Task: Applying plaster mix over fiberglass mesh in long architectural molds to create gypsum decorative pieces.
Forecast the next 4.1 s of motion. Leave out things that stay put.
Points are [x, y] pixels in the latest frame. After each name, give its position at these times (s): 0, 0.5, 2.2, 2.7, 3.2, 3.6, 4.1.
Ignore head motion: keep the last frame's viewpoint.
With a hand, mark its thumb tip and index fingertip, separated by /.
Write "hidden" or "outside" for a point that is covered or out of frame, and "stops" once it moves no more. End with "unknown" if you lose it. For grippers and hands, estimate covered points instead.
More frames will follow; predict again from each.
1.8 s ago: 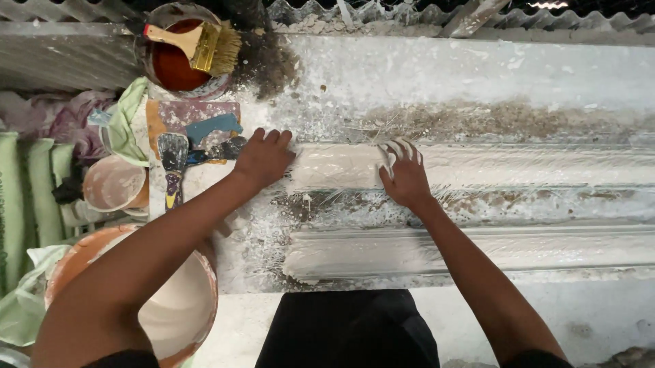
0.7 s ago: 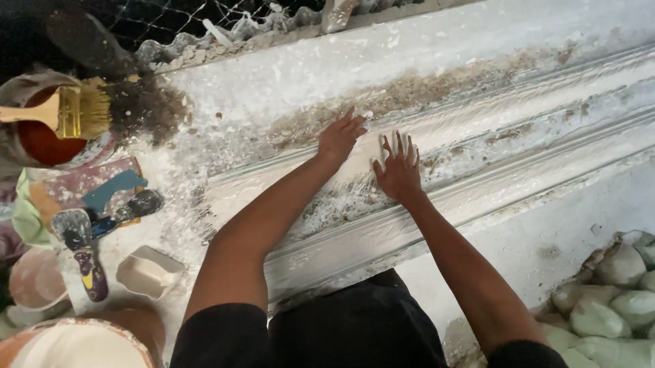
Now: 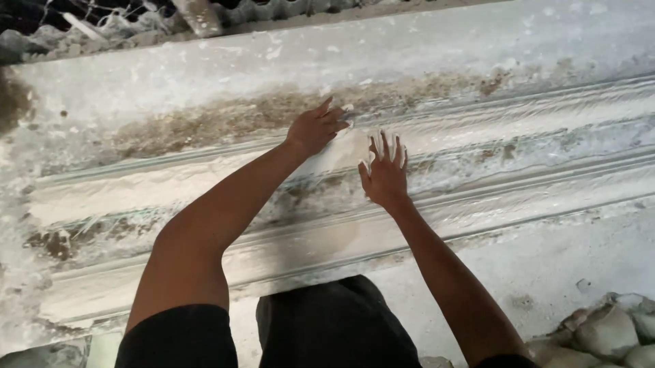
left hand: [332, 134]/[335, 129] [423, 122]/[421, 118] outside outside outside outside outside
right hand: [360, 163]/[371, 146] [453, 153]/[463, 133] outside outside outside outside outside

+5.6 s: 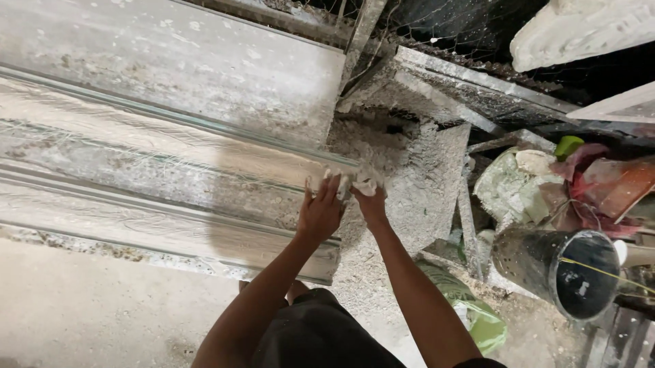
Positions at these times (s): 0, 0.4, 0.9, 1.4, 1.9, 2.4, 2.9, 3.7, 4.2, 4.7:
left hand: [343, 207]/[334, 197] [340, 205]/[335, 199] [320, 212]/[321, 214] [291, 207]/[293, 209] [232, 184]/[232, 182] [140, 159]/[143, 157] outside/[12, 123] outside outside outside
right hand: [348, 187]/[375, 184] [358, 182]/[366, 175] [350, 191]/[360, 182] [317, 190]/[313, 173] [229, 168]/[218, 145] [130, 129]/[116, 117] [3, 109]/outside outside outside outside

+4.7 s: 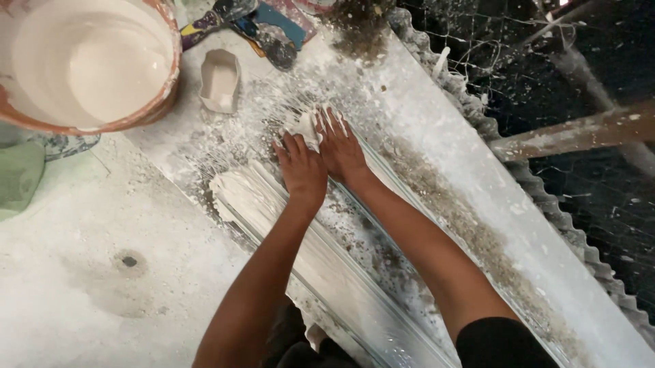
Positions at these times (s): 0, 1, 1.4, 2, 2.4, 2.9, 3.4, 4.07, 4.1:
left hand: [316, 155]/[307, 151] [349, 180]/[338, 176] [426, 306]/[414, 294] outside outside outside outside outside outside
right hand: [321, 146]/[317, 119] [364, 207]/[391, 194] [450, 296]/[474, 280] outside outside outside outside outside outside

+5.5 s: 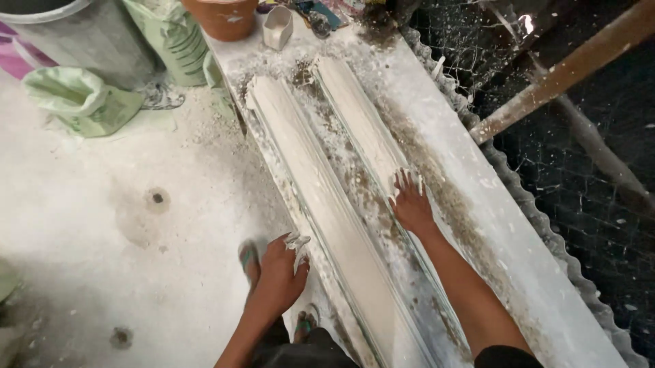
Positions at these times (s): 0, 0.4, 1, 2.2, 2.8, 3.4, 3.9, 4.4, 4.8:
left hand: [305, 263]/[307, 239] [278, 137]/[279, 128] [264, 93]/[265, 90] [279, 86]/[285, 79] [302, 96]/[309, 85] [273, 95]/[278, 87] [262, 89]/[270, 77] [268, 92]/[274, 83] [275, 97]/[286, 85]
right hand: [390, 199]/[397, 179] [336, 110]/[345, 92] [338, 31]/[343, 26] [328, 91]/[353, 97] [396, 238]/[411, 239] [313, 74]/[321, 52] [363, 40]/[354, 55] [324, 74]/[342, 76] [338, 106]/[360, 114]

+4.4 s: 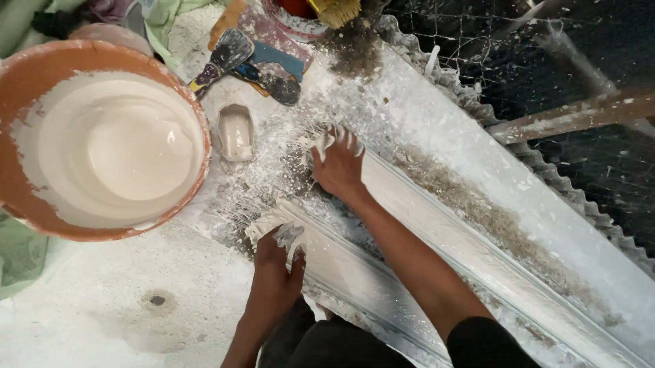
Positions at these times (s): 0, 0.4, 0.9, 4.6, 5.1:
red string loop: hidden hidden hidden outside [572, 308]
red string loop: hidden hidden hidden outside [556, 309]
left hand: [302, 256]/[299, 236] [315, 258]/[316, 233] [345, 259]/[347, 235] [572, 322]/[590, 310] [603, 355]/[608, 340]
right hand: [315, 145]/[331, 128] [351, 177]/[370, 162] [470, 270]/[478, 263] outside [562, 314]/[560, 305]

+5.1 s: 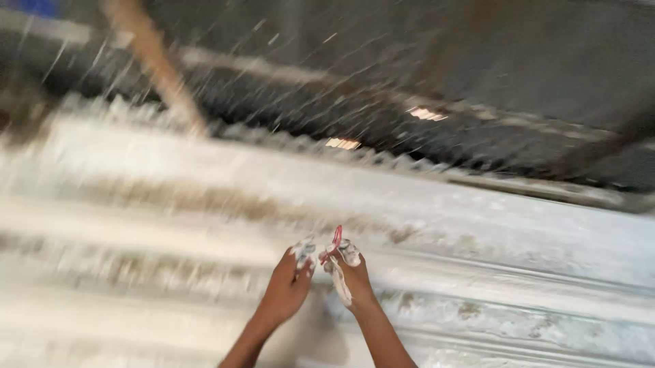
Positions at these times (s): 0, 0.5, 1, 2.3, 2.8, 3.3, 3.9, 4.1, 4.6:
red string loop: [336, 240] [240, 289] [80, 300] outside stops
red string loop: [331, 249] [232, 299] outside outside outside hidden hidden hidden hidden
left hand: [307, 266]/[311, 248] [215, 320]/[220, 319] outside outside outside outside outside outside outside
right hand: [334, 251]/[338, 244] [228, 309]/[248, 290] [109, 296]/[124, 291] outside outside outside outside outside/[57, 268] outside/[3, 292]

